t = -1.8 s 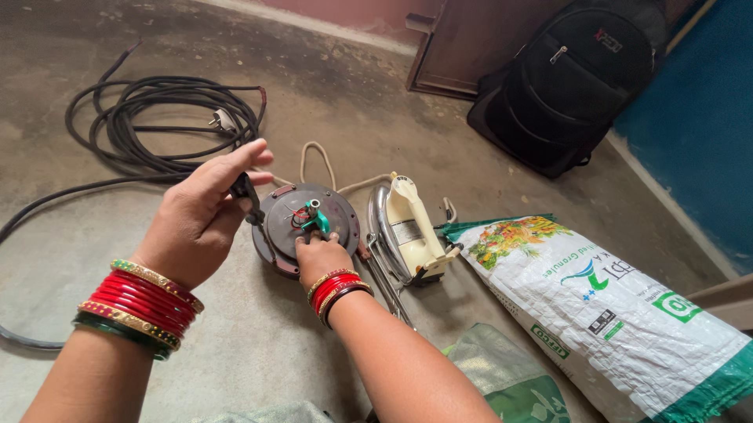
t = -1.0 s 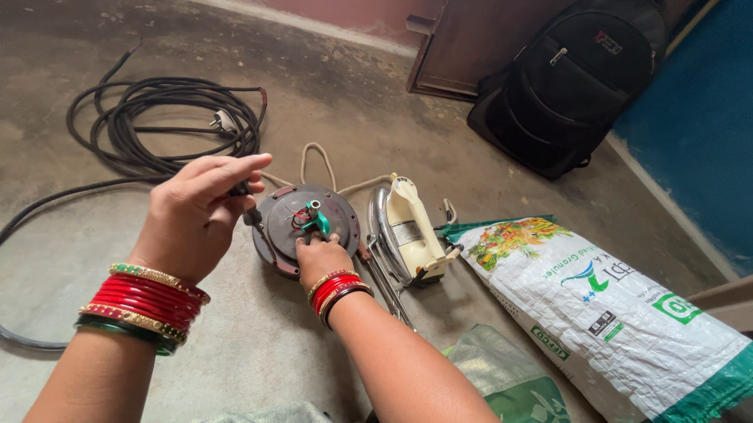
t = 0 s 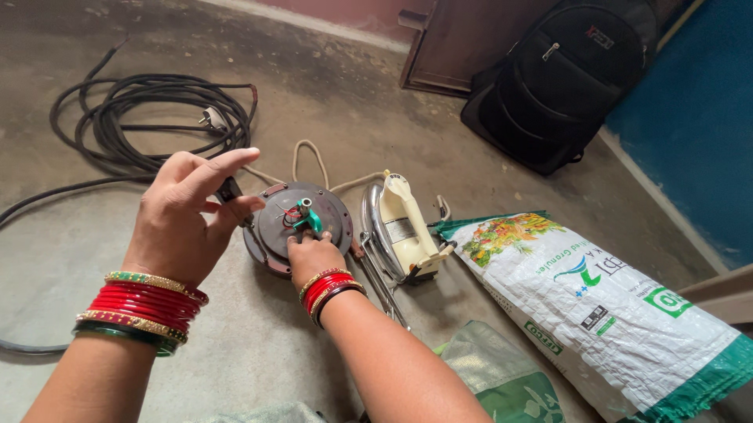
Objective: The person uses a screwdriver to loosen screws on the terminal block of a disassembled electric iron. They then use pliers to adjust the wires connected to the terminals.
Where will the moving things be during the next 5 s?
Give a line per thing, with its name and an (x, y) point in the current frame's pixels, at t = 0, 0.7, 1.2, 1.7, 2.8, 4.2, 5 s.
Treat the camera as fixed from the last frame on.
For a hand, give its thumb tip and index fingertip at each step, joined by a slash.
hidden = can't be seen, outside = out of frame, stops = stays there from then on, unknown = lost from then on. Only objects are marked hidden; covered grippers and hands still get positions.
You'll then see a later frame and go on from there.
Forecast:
left hand: (258, 199)/(251, 151) (252, 196)/(245, 153) (243, 196)/(257, 163) (251, 199)/(265, 150) (216, 197)/(246, 138) (225, 208)/(264, 147) (263, 211)/(264, 161)
right hand: (304, 261)/(295, 238) (304, 261)/(294, 238) (300, 278)/(294, 240) (300, 274)/(294, 238) (306, 260)/(294, 237) stops

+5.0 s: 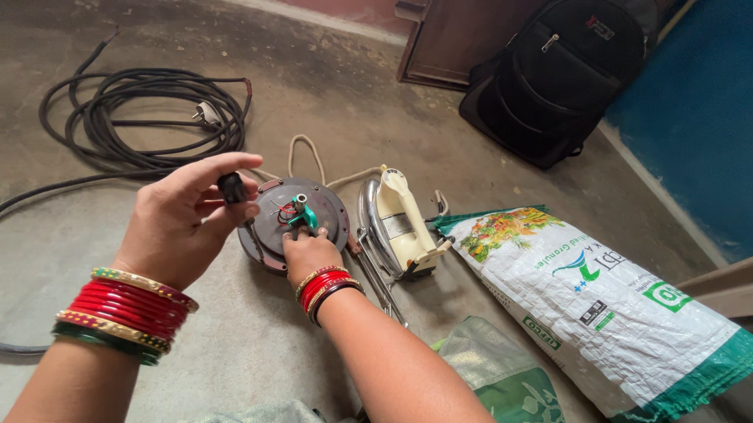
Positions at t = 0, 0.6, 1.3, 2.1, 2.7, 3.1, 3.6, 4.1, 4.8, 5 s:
black-handled screwdriver: (245, 216) (244, 218) (239, 217) (236, 216) (249, 219) (249, 217) (246, 217) (241, 217) (246, 215) (261, 221)
left hand: (257, 207)/(257, 155) (244, 191)/(261, 161) (252, 201)/(241, 162) (232, 198)/(243, 152) (250, 218)/(275, 167) (254, 199)/(253, 161) (253, 199)/(246, 160) (240, 196)/(239, 156) (234, 199)/(245, 137) (237, 218)/(279, 161)

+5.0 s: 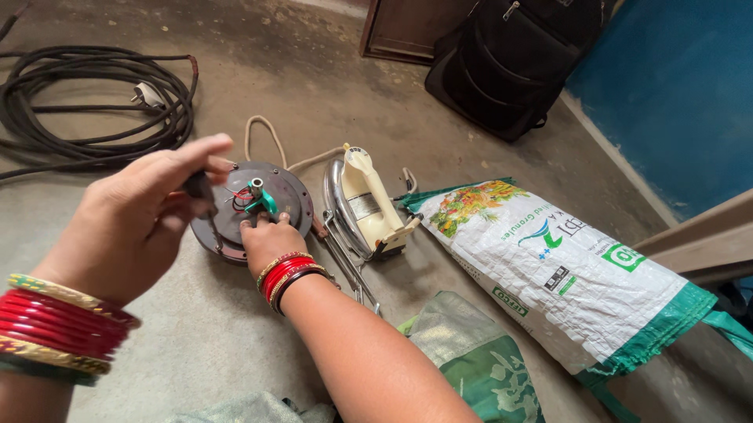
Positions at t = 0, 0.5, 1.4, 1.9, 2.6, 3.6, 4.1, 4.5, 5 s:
black-handled screwdriver: (206, 209) (206, 210) (203, 208) (204, 227) (184, 237) (192, 231) stops
left hand: (179, 207)/(221, 141) (219, 195)/(239, 148) (207, 199)/(220, 149) (230, 226)/(223, 176) (194, 214)/(185, 177) (203, 204)/(194, 173) (203, 204)/(194, 171) (205, 205)/(193, 175) (207, 208)/(199, 175)
right hand: (258, 243)/(248, 221) (257, 241)/(247, 221) (257, 243)/(246, 222) (252, 244)/(247, 221) (256, 265)/(248, 221) (209, 252)/(226, 243) (241, 251)/(249, 244) (279, 256)/(268, 257) (320, 240)/(320, 234)

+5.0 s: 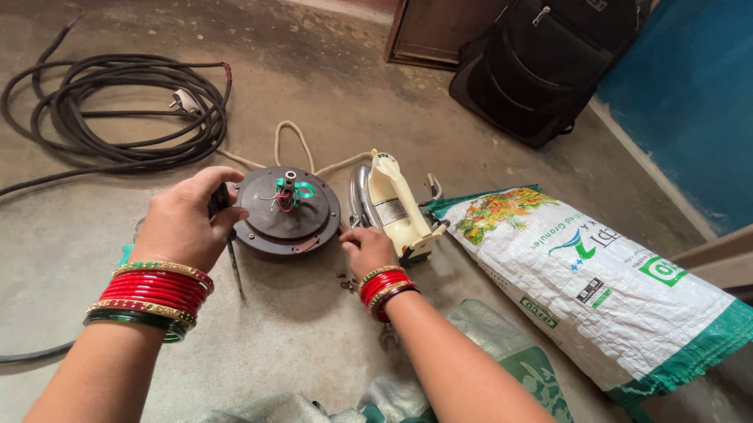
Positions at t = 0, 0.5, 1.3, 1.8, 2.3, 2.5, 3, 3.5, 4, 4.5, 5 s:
black-handled screwdriver: (228, 231) (234, 231) (234, 233) (235, 234) (232, 233) (232, 234) (224, 229) (217, 198) (233, 203) stops
left hand: (244, 211)/(237, 178) (253, 217)/(248, 181) (251, 215)/(246, 181) (252, 218)/(248, 181) (250, 216)/(244, 180) (249, 216)/(243, 179) (239, 209)/(226, 171) (222, 172)/(208, 132) (241, 180)/(228, 140) (245, 185)/(235, 145) (245, 185)/(238, 146)
right hand: (345, 244)/(344, 238) (357, 280)/(351, 273) (310, 260)/(307, 248) (343, 276)/(342, 265) (301, 244)/(336, 227) (312, 236)/(343, 219) (307, 247)/(344, 229) (273, 274)/(319, 213) (280, 265)/(323, 212) stops

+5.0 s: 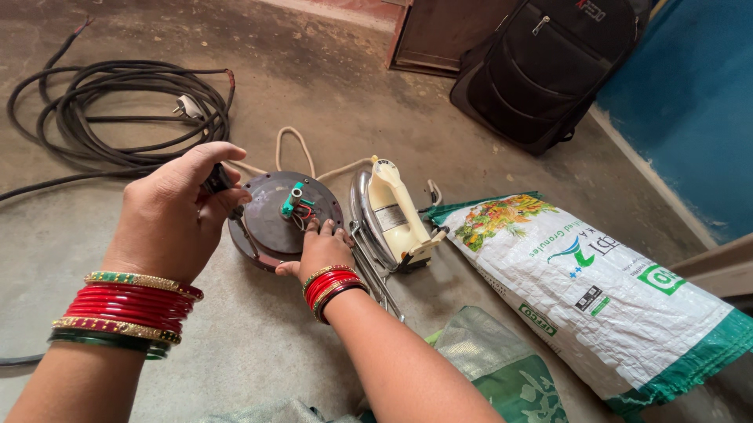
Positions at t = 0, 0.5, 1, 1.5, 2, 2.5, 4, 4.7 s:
black-handled screwdriver: (235, 210) (234, 214) (222, 208) (217, 208) (225, 211) (221, 212) (229, 216) (227, 218)
left hand: (243, 190)/(236, 151) (225, 203)/(250, 153) (214, 183)/(230, 150) (206, 187)/(213, 146) (216, 194)/(227, 141) (215, 201)/(229, 137) (224, 204)/(247, 159) (201, 220)/(258, 176)
right hand: (276, 274)/(318, 220) (280, 280)/(317, 224) (281, 282)/(315, 225) (280, 281)/(313, 230) (281, 283)/(315, 229) (281, 283)/(310, 237) (281, 283)/(313, 233) (283, 282)/(313, 231)

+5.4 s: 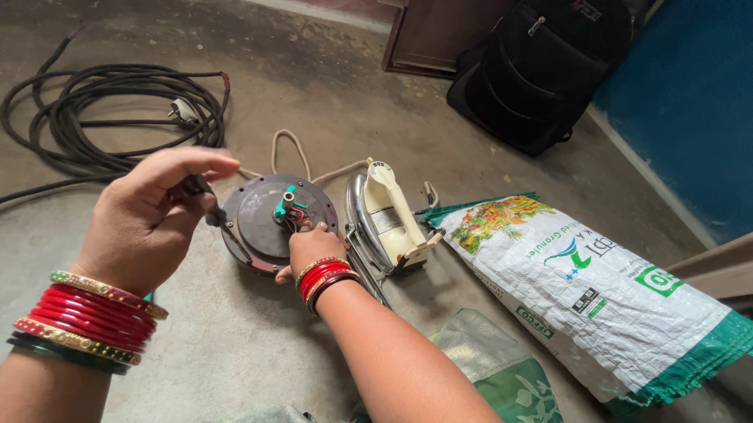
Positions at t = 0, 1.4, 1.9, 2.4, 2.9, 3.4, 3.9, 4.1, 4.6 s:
left hand: (209, 199)/(226, 166) (218, 202)/(228, 137) (215, 186)/(202, 147) (221, 193)/(214, 167) (220, 199)/(220, 163) (194, 204)/(213, 127) (226, 184)/(210, 156) (199, 195)/(231, 143) (227, 181)/(225, 149)

